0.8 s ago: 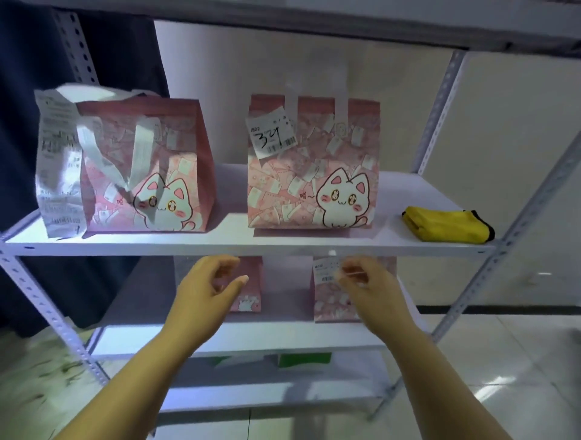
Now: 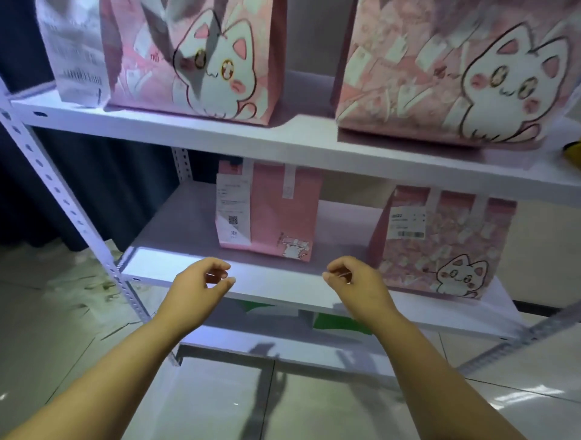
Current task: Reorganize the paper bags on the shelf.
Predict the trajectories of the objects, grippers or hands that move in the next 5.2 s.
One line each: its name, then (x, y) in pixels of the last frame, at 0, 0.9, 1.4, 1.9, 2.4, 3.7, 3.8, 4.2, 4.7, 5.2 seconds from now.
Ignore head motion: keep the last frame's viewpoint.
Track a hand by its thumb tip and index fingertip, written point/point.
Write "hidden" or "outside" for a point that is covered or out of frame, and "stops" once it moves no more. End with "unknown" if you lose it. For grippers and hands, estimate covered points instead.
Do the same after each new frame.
plain pink bag with receipt: (269, 210) (275, 200) (252, 196) (237, 187) (205, 176) stops
pink patterned cat bag: (440, 243) (440, 243) (440, 243) (440, 243) (440, 243) (395, 219) (384, 216) (374, 204) (383, 200) (383, 200)
left hand: (233, 277)/(232, 270) (240, 251)/(227, 237) (203, 257)/(191, 241) (181, 260)/(166, 245) (306, 293)/(304, 289) (351, 282)/(347, 272) (341, 283)/(336, 272) (321, 288)/(311, 266) (306, 344)/(302, 334) (268, 342)/(264, 344)
right hand: (325, 273)/(326, 271) (288, 266)/(300, 250) (274, 267)/(277, 261) (267, 271)/(271, 264) (351, 294)/(349, 297) (424, 296)/(440, 290) (415, 296)/(430, 290) (407, 301)/(420, 289) (372, 346)/(373, 343) (301, 338)/(304, 338)

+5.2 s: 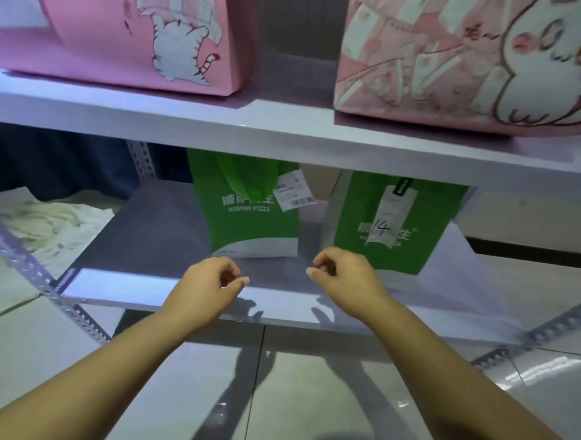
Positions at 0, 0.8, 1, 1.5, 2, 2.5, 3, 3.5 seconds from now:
green pizza bag with barcode label: (250, 201) (230, 198) (202, 208) (177, 208) stops
green pizza bag marked 14: (390, 225) (390, 225) (390, 225) (390, 225) (390, 225) (388, 223) (376, 230) (339, 243)
left hand: (246, 277)/(238, 281) (195, 252)/(189, 239) (169, 259)/(158, 251) (137, 273)/(123, 261) (266, 301)/(260, 305) (337, 268)/(323, 252) (331, 279)/(322, 262) (293, 294)/(281, 274)
right hand: (308, 267)/(314, 268) (263, 264)/(268, 247) (237, 276)/(241, 265) (227, 282)/(232, 269) (336, 299)/(333, 299) (419, 281)/(440, 265) (392, 295)/(403, 276) (363, 308)/(370, 286)

